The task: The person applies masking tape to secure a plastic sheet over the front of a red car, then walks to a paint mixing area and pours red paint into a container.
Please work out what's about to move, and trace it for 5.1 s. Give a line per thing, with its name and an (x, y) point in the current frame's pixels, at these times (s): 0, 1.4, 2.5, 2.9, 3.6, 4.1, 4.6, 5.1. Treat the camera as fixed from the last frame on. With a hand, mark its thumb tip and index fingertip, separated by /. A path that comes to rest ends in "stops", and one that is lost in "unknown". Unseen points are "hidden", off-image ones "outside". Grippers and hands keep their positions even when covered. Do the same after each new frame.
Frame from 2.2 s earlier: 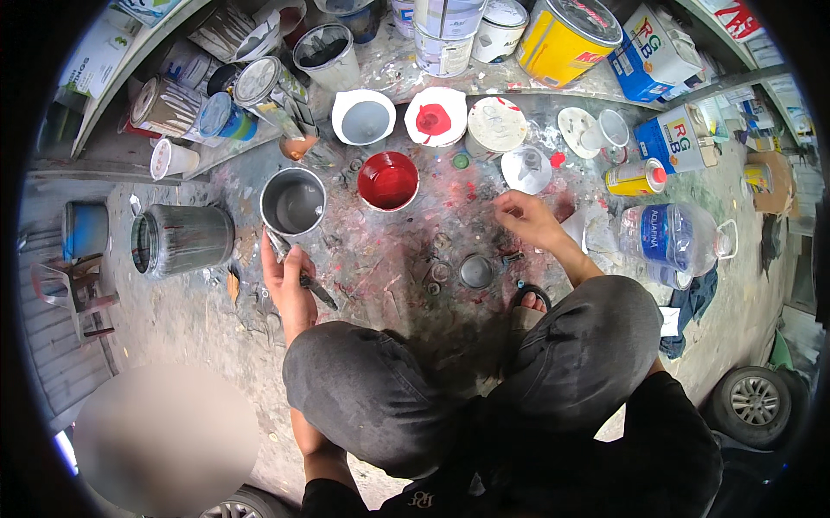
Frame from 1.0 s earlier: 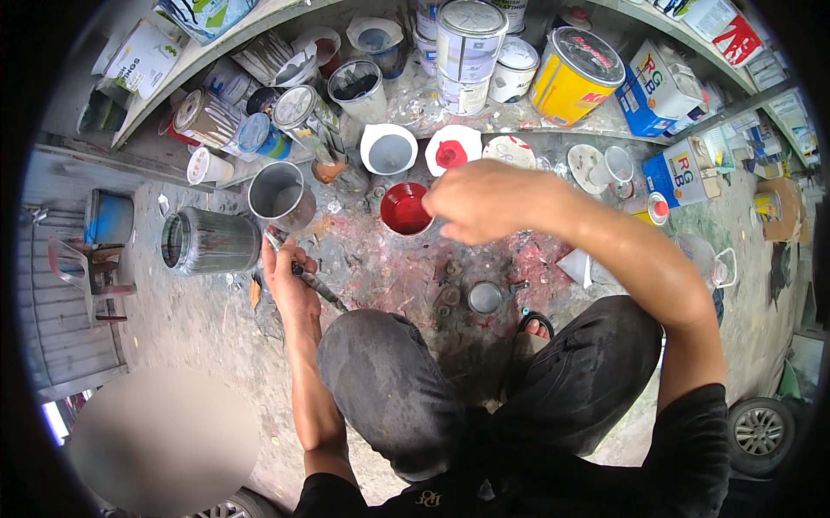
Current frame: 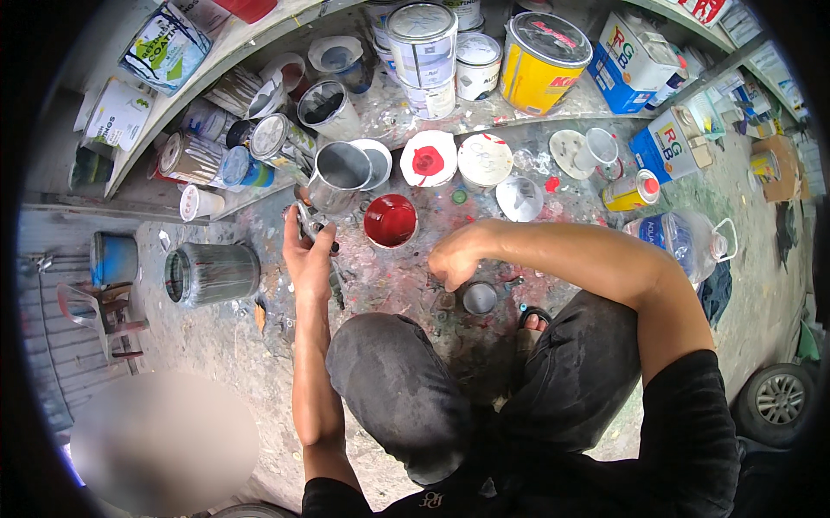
metal spray gun with cup: (329, 194) (291, 226) (291, 233) (289, 231) (266, 237) hidden hidden hidden
left hand: (328, 227)/(297, 204) (297, 263)/(279, 239) (307, 269)/(284, 247) (300, 267)/(284, 244) (274, 265)/(266, 251) (309, 229)/(293, 218) (331, 219)/(309, 212) (312, 260)/(292, 253)
right hand: (451, 289)/(456, 277) (549, 169)/(552, 163) (538, 178)/(543, 173) (540, 163)/(543, 160) (589, 334)/(587, 332) (729, 123)/(725, 126) (704, 122)/(703, 121) (733, 120)/(738, 121)

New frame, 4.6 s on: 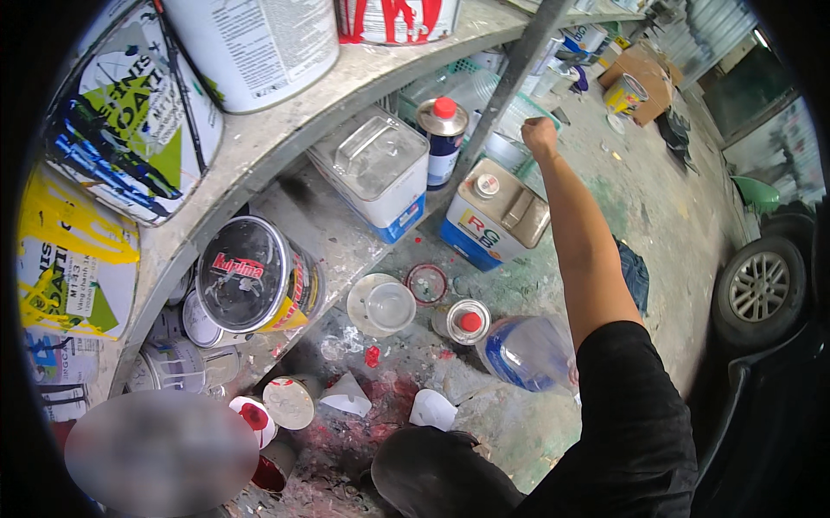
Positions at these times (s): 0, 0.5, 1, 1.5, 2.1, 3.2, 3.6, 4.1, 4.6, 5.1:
clear plastic cup: hidden (563, 94) (489, 297) outside (310, 506) outside (290, 515) stops
white tub of red paint: (271, 471) (271, 471) (271, 471) (271, 471) (271, 471) (271, 471) (271, 471) (271, 471) (267, 475) (268, 505)
left hand: (231, 490)/(216, 484) (243, 516)/(229, 510) outside outside outside/(285, 517) outside outside outside outside outside
right hand: (525, 126)/(523, 124) (561, 104)/(569, 100) (528, 239)/(525, 229) (316, 517)/(306, 515) (340, 506)/(327, 500) (307, 516)/(302, 515) outside/(315, 513) (332, 464)/(315, 442) (293, 474)/(264, 442) (296, 491)/(255, 471)

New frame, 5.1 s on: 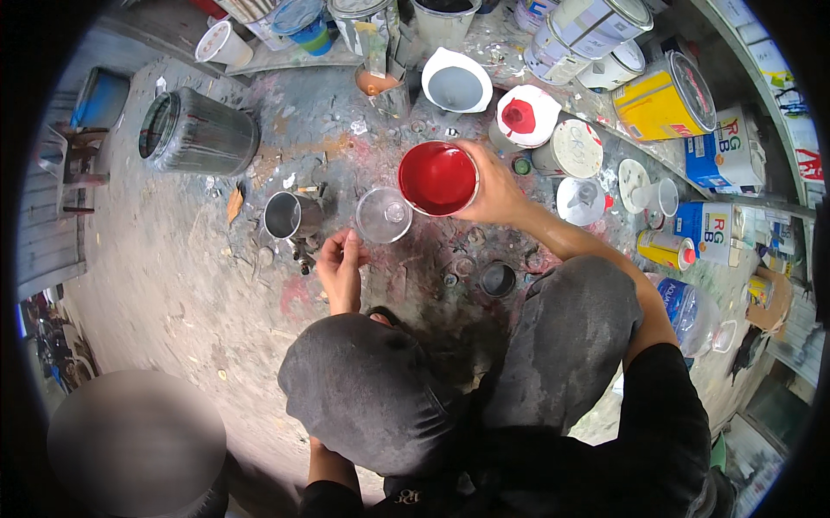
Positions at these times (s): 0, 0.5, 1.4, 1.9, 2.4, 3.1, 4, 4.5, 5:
clear plastic cup: (384, 215) (385, 213) (368, 204) (370, 206) (366, 205) (354, 230) (372, 231) (365, 230) (364, 227)
white tub of red paint: (438, 179) (441, 162) (388, 156) (391, 159) (389, 150) (407, 126) (415, 131) (402, 135) (393, 153)
left hand: (350, 234)/(353, 233) (360, 226)/(363, 229) (346, 217)/(354, 217) (350, 216)/(357, 219) (345, 215)/(352, 222) (334, 243)/(343, 247) (349, 246)/(355, 248) (345, 244)/(352, 250) (340, 245)/(343, 249)
right hand: (448, 207)/(455, 143) (466, 195)/(453, 117) (432, 169)/(399, 94) (437, 169)/(400, 99) (431, 168)/(401, 88) (431, 178)/(422, 78) (439, 185)/(423, 83) (435, 184)/(416, 85) (430, 201)/(407, 101)

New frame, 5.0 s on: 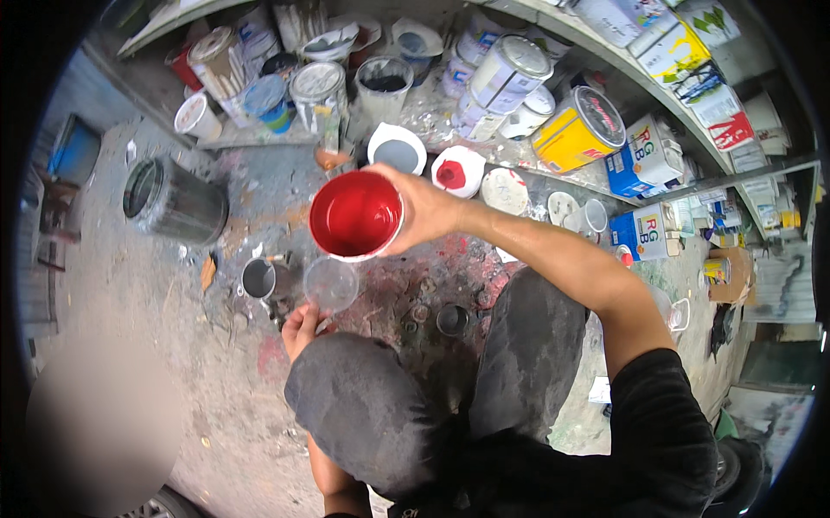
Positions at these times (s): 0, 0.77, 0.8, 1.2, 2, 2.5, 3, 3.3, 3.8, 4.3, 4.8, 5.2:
clear plastic cup: (332, 284) (328, 276) (326, 276) (332, 258) (339, 260) (342, 258) (343, 259) (343, 258) (344, 256) (357, 262) stops
white tub of red paint: (355, 215) (362, 232) (359, 231) (357, 215) (355, 221) (356, 221) (356, 220) (361, 214) (377, 205) (410, 222) (427, 231) (439, 234)
left hand: (311, 303)/(313, 307) (305, 297)/(308, 299) (305, 293)/(308, 295) (309, 275)/(316, 282) (316, 277)/(322, 283) (319, 275)/(326, 281) (319, 276)/(326, 281) (320, 278)/(326, 282) (324, 278)/(327, 285) (338, 279)/(340, 282) stops
right hand: (386, 253)/(361, 173) (386, 257)/(356, 193) (386, 254)/(356, 192) (386, 233)/(353, 171) (387, 228)/(348, 178) (390, 225)/(347, 181) (390, 226)/(347, 177) (390, 231)/(354, 173) (399, 237)/(375, 168) (418, 255)/(414, 192) (427, 260)/(436, 208) (433, 263)/(442, 213)

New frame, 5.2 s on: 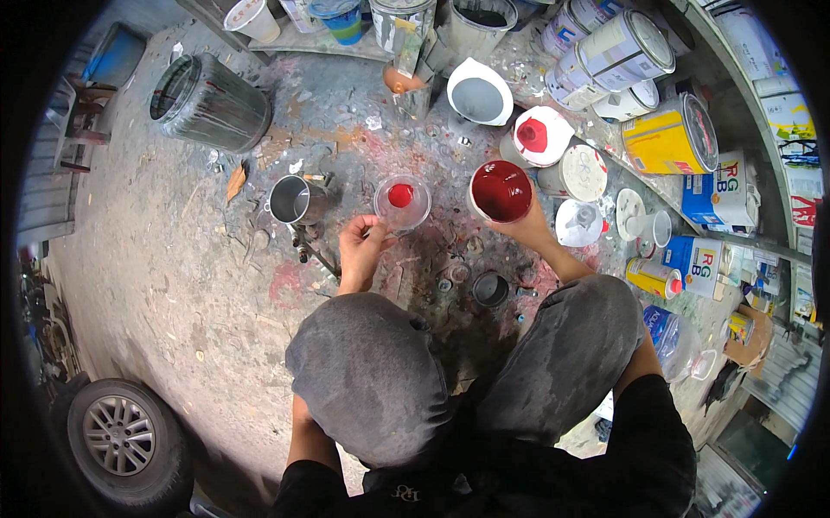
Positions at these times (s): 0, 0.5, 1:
left hand: (381, 218)/(383, 222) (331, 240)/(323, 239) (306, 235)/(292, 223)
right hand: (487, 223)/(510, 171) (498, 223)/(517, 184) (528, 267)/(527, 262)

